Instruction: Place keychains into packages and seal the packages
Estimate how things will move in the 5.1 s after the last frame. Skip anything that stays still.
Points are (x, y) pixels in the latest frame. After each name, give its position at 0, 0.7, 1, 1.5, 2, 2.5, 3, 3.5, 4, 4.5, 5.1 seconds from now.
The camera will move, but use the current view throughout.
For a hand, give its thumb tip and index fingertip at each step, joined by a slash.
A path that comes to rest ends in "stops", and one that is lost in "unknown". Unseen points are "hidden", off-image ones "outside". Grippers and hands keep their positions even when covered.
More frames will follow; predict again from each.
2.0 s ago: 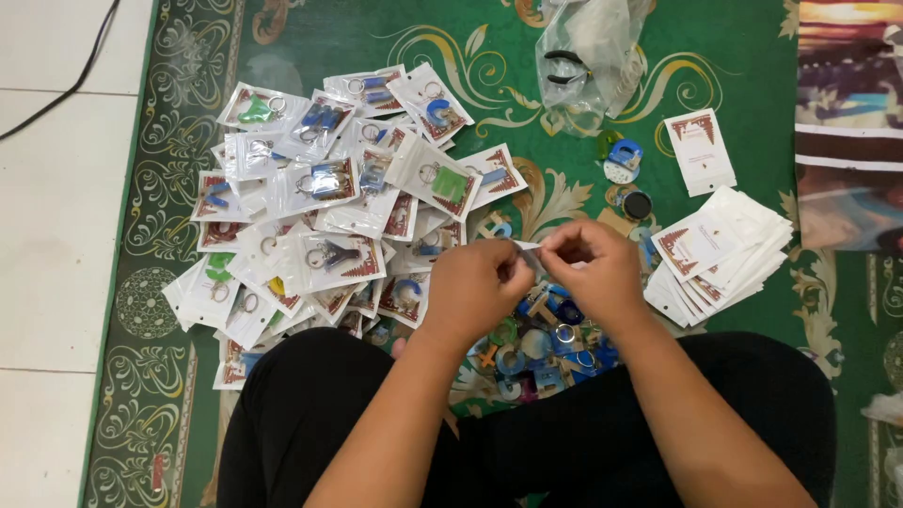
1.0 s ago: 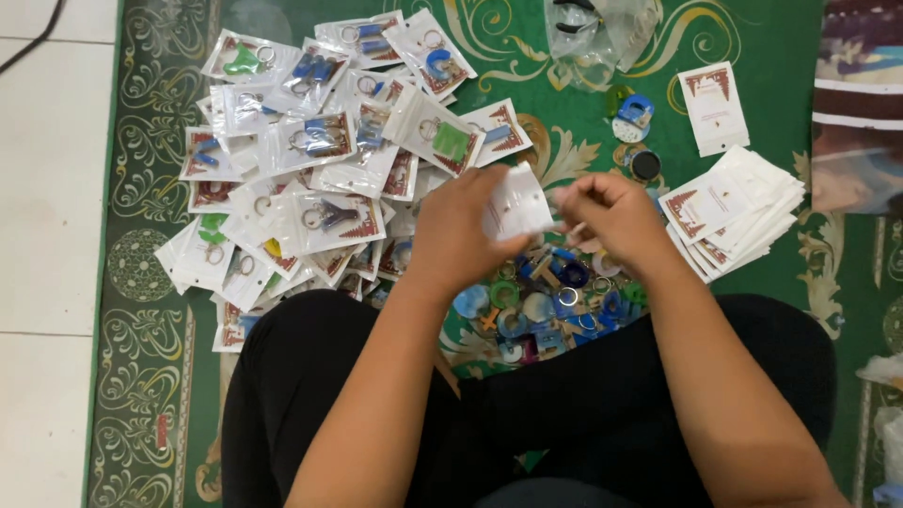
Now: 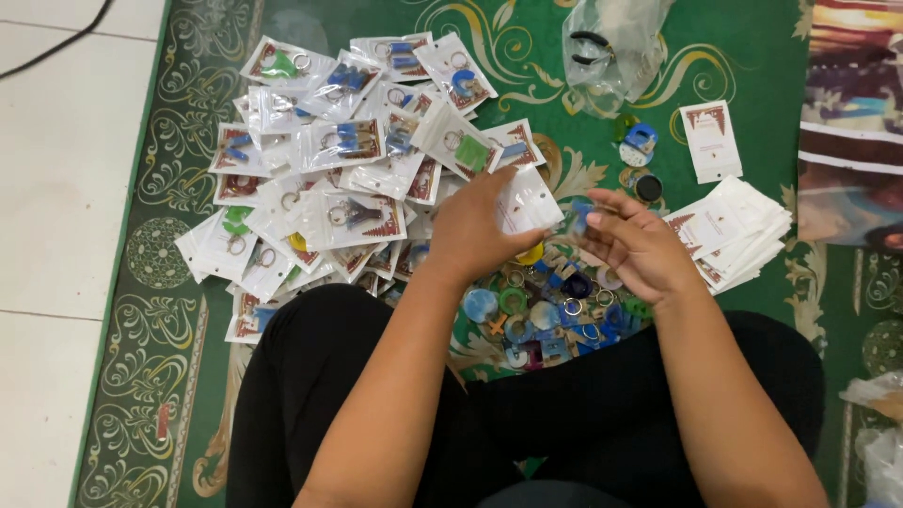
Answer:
white zip package with red ornament: (526, 202) (543, 226) (545, 229) (545, 226) (543, 227) (545, 227) (545, 223) (544, 223) (544, 225) (545, 230) (547, 235)
blue letter T keychain: (580, 217) (549, 228) (544, 234) (535, 234) (538, 232) (534, 229) (533, 225) (549, 223) (541, 231) (539, 236) (531, 240)
left hand: (546, 233)/(513, 169) (547, 259)/(544, 193) (553, 262)/(551, 198) (546, 261)/(547, 192) (548, 262)/(544, 194) (544, 262)/(547, 195) (545, 261)/(547, 191) (542, 261)/(542, 190) (545, 261)/(546, 191) (545, 263)/(548, 194) (545, 273)/(554, 201)
right hand: (592, 221)/(590, 196) (573, 223)/(566, 216) (566, 231)/(556, 241) (572, 217)/(558, 217) (574, 228)/(560, 225) (570, 234)/(559, 220) (588, 210)/(575, 207) (576, 216)/(587, 208) (565, 231)/(563, 220) (580, 240)/(561, 224) (579, 248)/(562, 232)

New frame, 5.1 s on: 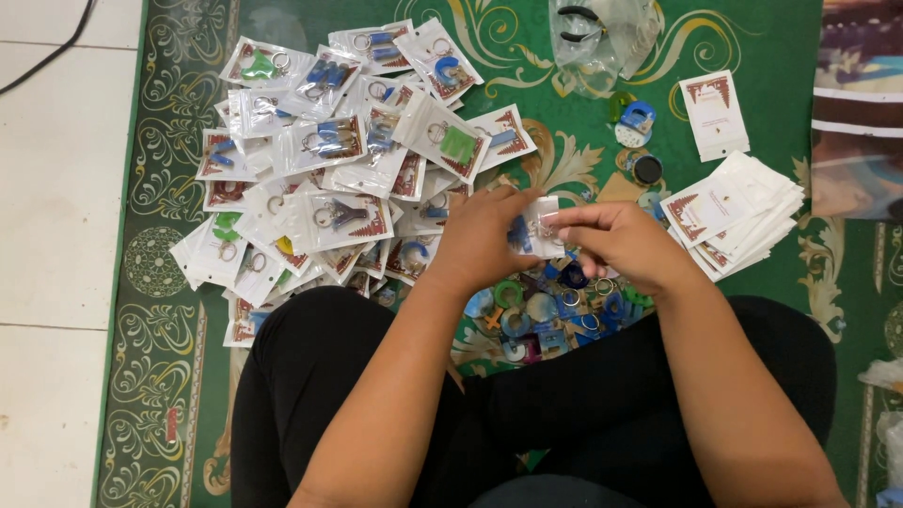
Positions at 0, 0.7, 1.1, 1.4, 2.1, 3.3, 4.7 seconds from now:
white zip package with red ornament: (536, 227) (538, 230) (540, 172) (540, 174) (543, 185) (538, 221) (384, 150)
blue letter T keychain: (521, 233) (525, 238) (533, 175) (531, 177) (539, 190) (536, 231) (390, 150)
left hand: (535, 267)/(541, 191) (540, 268)/(545, 195) (494, 183)/(481, 152) (499, 182)/(493, 165) (526, 206)/(516, 198) (524, 185)/(530, 185) (329, 156)/(294, 149)
right hand: (570, 239)/(553, 222) (561, 227)/(537, 223) (598, 182)/(566, 166) (597, 187)/(562, 167) (580, 182)/(581, 177) (559, 190)/(557, 194) (702, 149)/(726, 131)

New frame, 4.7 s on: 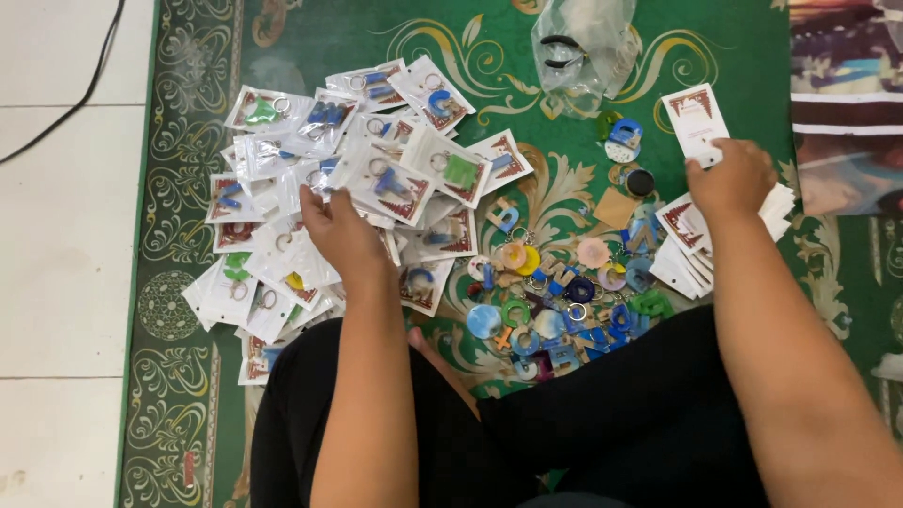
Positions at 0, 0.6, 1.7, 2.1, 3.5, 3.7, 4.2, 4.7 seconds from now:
white zip package with red ornament: (697, 126) (711, 114) (581, 298) (578, 341) (566, 334) (563, 348) (549, 319) (539, 310)
pink round keychain: (594, 253) (594, 253) (594, 253) (594, 253) (594, 253) (594, 253) (594, 253) (602, 231)
left hand: (336, 195)/(301, 190) (362, 195)/(337, 187) (533, 306)/(503, 270) (587, 341)/(566, 354) (578, 362)/(568, 301) (556, 378)/(569, 305) (563, 343)/(540, 281) (556, 333)/(528, 276)
right hand: (693, 160)/(713, 142) (740, 135)/(733, 123) (627, 286)/(618, 277) (576, 344)/(577, 335) (561, 334)/(550, 330) (557, 348)/(547, 328) (610, 244)/(613, 232) (612, 220)/(606, 214)

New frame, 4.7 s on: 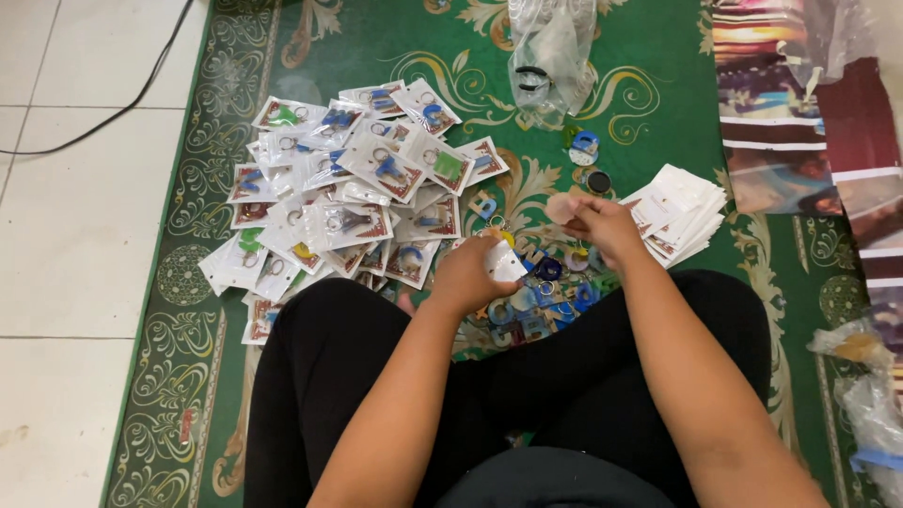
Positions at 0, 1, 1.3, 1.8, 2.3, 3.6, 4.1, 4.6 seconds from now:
pink round keychain: (560, 207) (547, 228) stops
dark blue letter keychain: hidden hidden (587, 230) (594, 224) (595, 197) (566, 218) stops
right hand: (571, 204)/(568, 203) (570, 223)/(578, 216) (591, 215)/(589, 214) (583, 233)/(599, 218) (605, 191)/(580, 186) (588, 226)/(585, 228) (586, 260)/(603, 254) (576, 201)/(579, 186)

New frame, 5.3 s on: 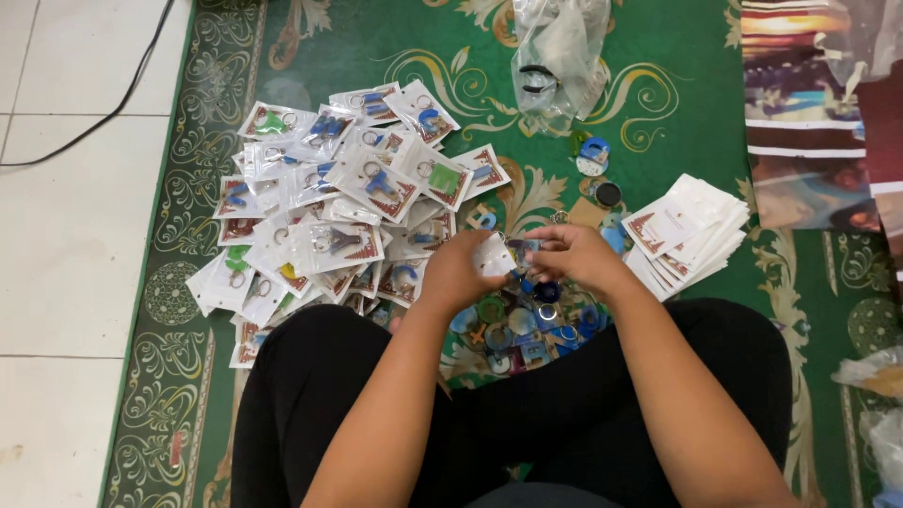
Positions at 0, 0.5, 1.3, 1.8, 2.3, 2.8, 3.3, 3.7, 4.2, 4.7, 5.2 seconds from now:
white zip package with red ornament: (492, 257) (509, 263) (517, 267) (517, 264) (516, 235) (507, 219) (512, 219) (515, 222) (519, 226) (500, 199) (521, 218)
maroon and blue letter keychain: (525, 250) (520, 252) (509, 265) (507, 268) (514, 238) (518, 220) (522, 220) (515, 225) (508, 232) (491, 210) (516, 231)
left hand: (507, 280)/(490, 235) (518, 290)/(509, 239) (526, 293)/(517, 244) (526, 292)/(515, 241) (522, 254)/(491, 212) (474, 224)/(477, 231) (484, 224)/(492, 228) (485, 232)/(492, 239) (489, 233)/(487, 245) (485, 214)/(481, 220) (517, 250)/(505, 247)
right hand: (532, 260)/(527, 237) (530, 255)/(526, 243) (527, 264)/(524, 252) (523, 261)/(511, 255) (545, 229)/(535, 225) (550, 214)/(543, 209) (560, 209)/(550, 203) (556, 214)/(542, 207) (552, 215)/(533, 210) (589, 186)/(584, 176) (558, 195)/(556, 194)

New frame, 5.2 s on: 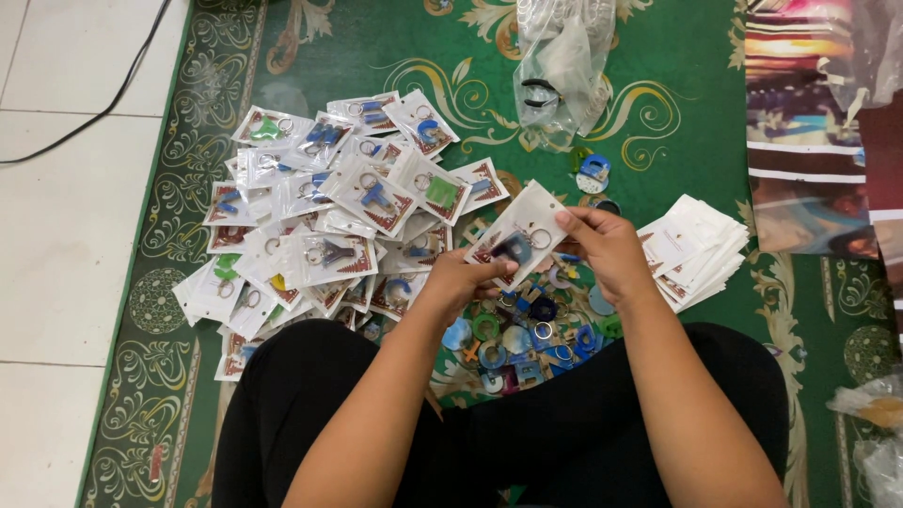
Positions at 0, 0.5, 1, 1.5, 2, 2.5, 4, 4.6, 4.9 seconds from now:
white zip package with red ornament: (518, 236) (527, 231) (520, 274) (505, 276) (502, 280) (505, 275) (474, 248) (395, 188) (404, 192)
maroon and blue letter keychain: (512, 248) (518, 243) (521, 288) (505, 289) (501, 294) (505, 288) (477, 261) (405, 191) (416, 194)
white zip package with red ornament: (667, 241) (667, 241) (667, 241) (667, 241) (667, 241) (667, 241) (667, 241) (656, 253) (647, 253)
left hand: (512, 268)/(501, 264) (500, 247)/(504, 247) (528, 270)/(523, 268) (511, 248)/(506, 249) (514, 252)/(507, 249) (507, 248)/(500, 249) (455, 218)/(462, 225) (363, 211)/(348, 195) (361, 212)/(349, 196)
right hand: (556, 214)/(554, 212) (564, 212)/(563, 210) (536, 236)/(537, 227) (519, 254)/(523, 247) (515, 257)/(519, 254) (523, 256)/(533, 255) (568, 223)/(573, 231) (668, 243)/(712, 241) (663, 249)/(695, 232)

